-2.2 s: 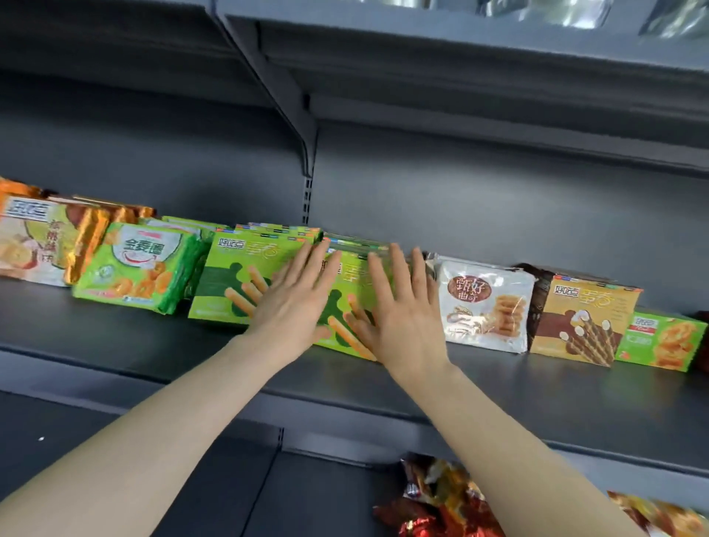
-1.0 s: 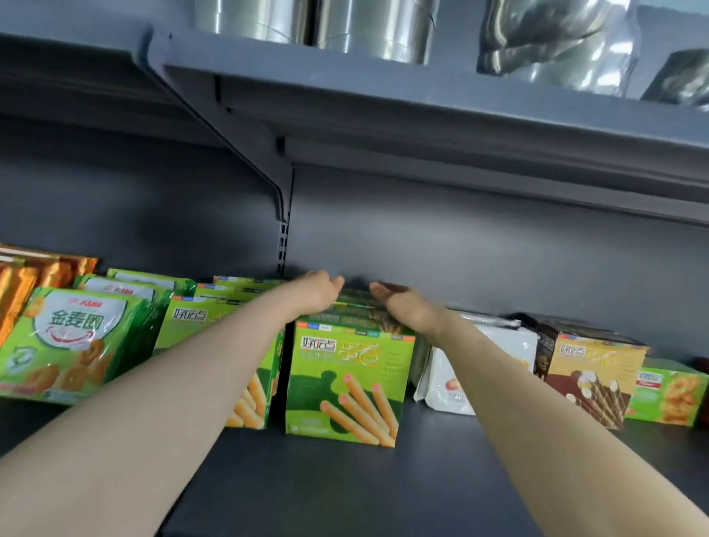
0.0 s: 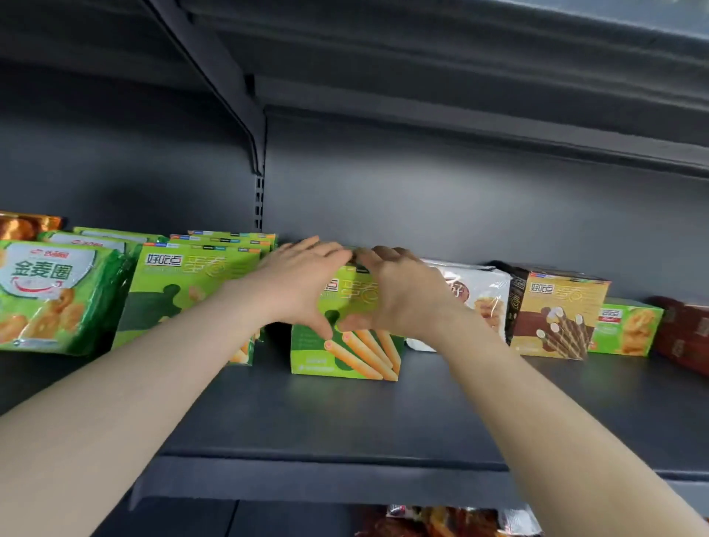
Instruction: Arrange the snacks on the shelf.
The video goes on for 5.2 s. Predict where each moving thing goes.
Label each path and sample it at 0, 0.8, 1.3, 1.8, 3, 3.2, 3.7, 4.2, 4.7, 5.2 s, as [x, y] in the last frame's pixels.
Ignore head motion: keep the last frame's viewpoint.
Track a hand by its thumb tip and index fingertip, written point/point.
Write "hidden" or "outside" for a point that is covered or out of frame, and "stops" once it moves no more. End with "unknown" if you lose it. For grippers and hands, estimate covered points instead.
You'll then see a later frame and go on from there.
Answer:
green egg roll box: [348, 326] [349, 324] [345, 320] [345, 320] [354, 321] [334, 324] [350, 309] stops
green egg roll box: [188, 301] [188, 301] [204, 293] [188, 292] [201, 297] [201, 297] [193, 306] [206, 308] [216, 309] [214, 310]
left hand: [332, 342]/[352, 251] [202, 345]/[193, 224] [183, 335]/[193, 263] [191, 259]/[180, 198] [290, 308]/[295, 292] [282, 312]/[283, 301] [169, 309]/[138, 247] [144, 214]/[186, 246] [184, 206]/[214, 247] [188, 223]/[188, 220]
right hand: [337, 324]/[352, 261] [272, 300]/[292, 240] [219, 341]/[205, 274] [231, 243]/[243, 231] [337, 251]/[359, 273] [324, 261]/[351, 265] [197, 309]/[225, 252] [234, 231]/[265, 232] [225, 229]/[243, 249] [209, 258]/[255, 247]

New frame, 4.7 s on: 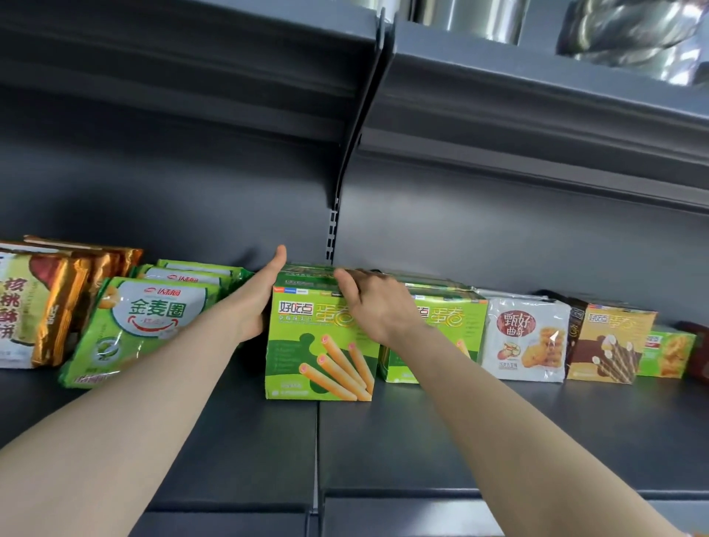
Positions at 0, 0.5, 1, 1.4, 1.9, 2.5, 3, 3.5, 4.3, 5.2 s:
green wheat ring biscuit pack: [142, 330] [142, 330] [142, 330] [142, 330] [154, 333] [162, 324] [179, 330] [167, 324] [176, 320] [177, 321]
left hand: [293, 246]/[315, 284] [305, 264]/[286, 257] [309, 380]/[313, 283] [263, 360]/[253, 272] [131, 379]/[137, 285] [148, 354]/[159, 250] [150, 338]/[172, 268] [156, 326]/[119, 236] [141, 327]/[156, 258] outside
right hand: [341, 270]/[343, 286] [328, 297]/[354, 284] [330, 350]/[361, 286] [309, 320]/[328, 272] [170, 374]/[171, 296] [167, 346]/[190, 263] [180, 250]/[203, 257] [182, 256]/[206, 255] [191, 320]/[204, 276] [22, 345]/[23, 270]

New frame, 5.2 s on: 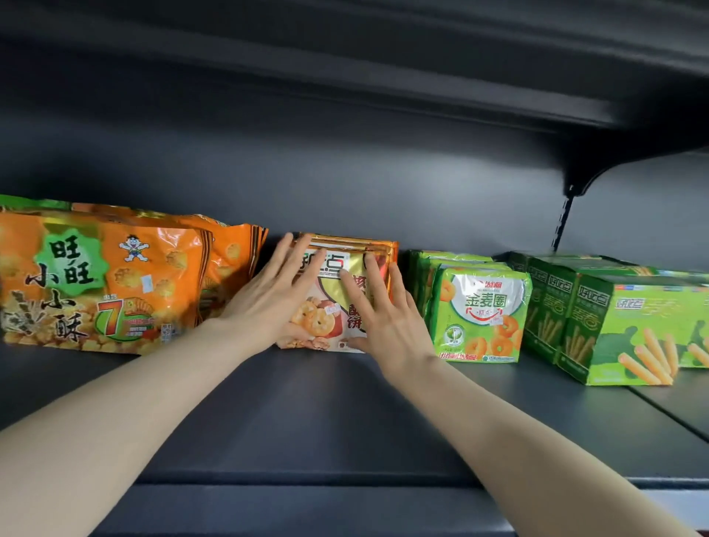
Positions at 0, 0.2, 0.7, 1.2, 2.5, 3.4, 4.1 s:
orange rice cracker bag: [97, 285] [97, 285] [97, 285] [97, 285] [127, 286] [161, 284] [175, 280]
left hand: [314, 333]/[319, 244] [307, 317]/[325, 238] [325, 291]/[266, 227] [339, 298]/[281, 230] [67, 310]/outside [119, 312]/[40, 198] [130, 330]/[134, 227]
right hand: [345, 337]/[347, 269] [344, 328]/[347, 255] [339, 257]/[393, 216] [329, 267]/[362, 234] [128, 321]/[123, 233] [148, 323]/[162, 224] [160, 319]/[183, 235]

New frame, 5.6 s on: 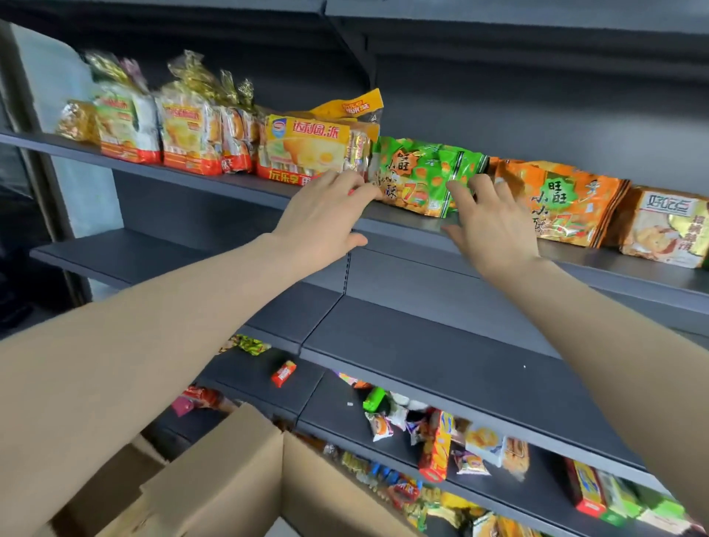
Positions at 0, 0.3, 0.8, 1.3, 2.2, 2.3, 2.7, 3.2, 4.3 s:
left hand: [363, 237]/[373, 188] [298, 232]/[305, 183] [279, 212]/[287, 161] [321, 191]/[328, 146] [385, 185]/[404, 134] [389, 190]/[409, 138] [401, 195]/[417, 145] [412, 160]/[414, 126] [414, 154]/[411, 147]
right hand: [455, 227]/[461, 189] [412, 217]/[423, 177] [372, 206]/[381, 167] [383, 194]/[384, 155] [416, 198]/[423, 151] [430, 196]/[433, 151] [428, 198]/[433, 153] [454, 152]/[461, 143] [456, 148]/[461, 150]

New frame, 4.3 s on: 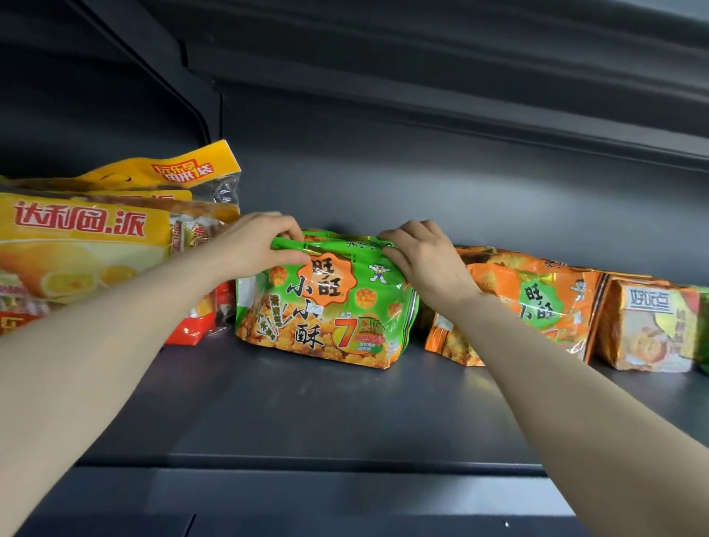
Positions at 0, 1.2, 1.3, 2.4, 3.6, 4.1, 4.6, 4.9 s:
green rice cracker bag: [327, 302] [343, 293] [343, 291] [373, 292] stops
wide yellow pie pack: [94, 266] [94, 266] [94, 266] [88, 268] [141, 279] [117, 268] [134, 267] [104, 265]
left hand: [311, 259]/[303, 245] [321, 346]/[314, 248] [321, 338]/[312, 246] [14, 298]/outside [64, 283]/[84, 186] [66, 319]/[52, 202] [65, 305]/[59, 205] outside
right hand: [384, 247]/[388, 245] [343, 341]/[368, 259] [341, 338]/[366, 258] [111, 324]/[107, 222] [187, 200]/[195, 198] [99, 288]/[157, 211] [115, 284]/[176, 221] [50, 279]/[100, 222]

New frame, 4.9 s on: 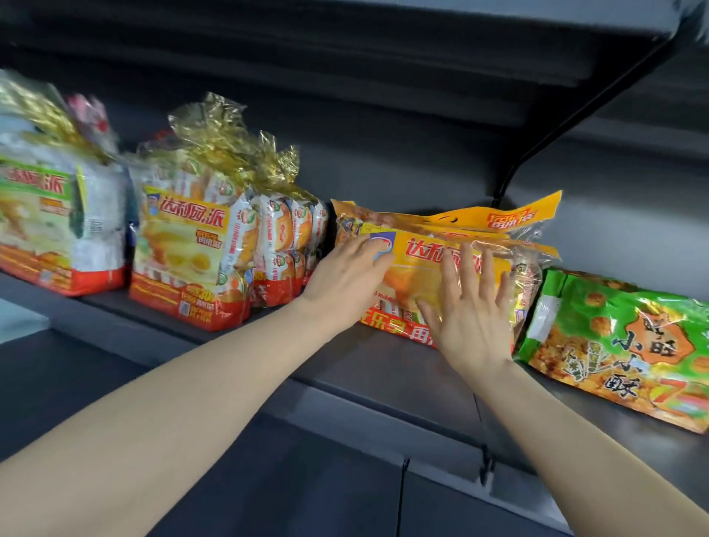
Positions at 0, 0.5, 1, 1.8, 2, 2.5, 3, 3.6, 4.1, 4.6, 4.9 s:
gold-tied pie bag with yellow label: [191, 244] [191, 244] [197, 242] [244, 240] [228, 244] [224, 244] [227, 249] stops
gold-tied pie bag with green label: [50, 219] [50, 219] [50, 219] [50, 219] [50, 219] [50, 219] [50, 219] [50, 219] [84, 210] [86, 208] [59, 208]
left hand: [365, 304]/[381, 260] [191, 285]/[210, 235] [140, 284]/[143, 184] [202, 275]/[199, 201] [206, 282]/[163, 179] [216, 239]/[183, 133] [222, 229]/[202, 123] [13, 256]/outside [66, 261]/[36, 168] [73, 256]/[44, 169] [60, 221]/[46, 150]
right hand: [423, 297]/[452, 255] [261, 294]/[292, 238] [167, 276]/[180, 200] [220, 287]/[247, 218] [191, 263]/[234, 207] [196, 191]/[255, 150] [210, 187]/[259, 147] [51, 230]/[63, 173] [92, 253]/[102, 184] [86, 241]/[103, 182] [55, 197]/[71, 142]

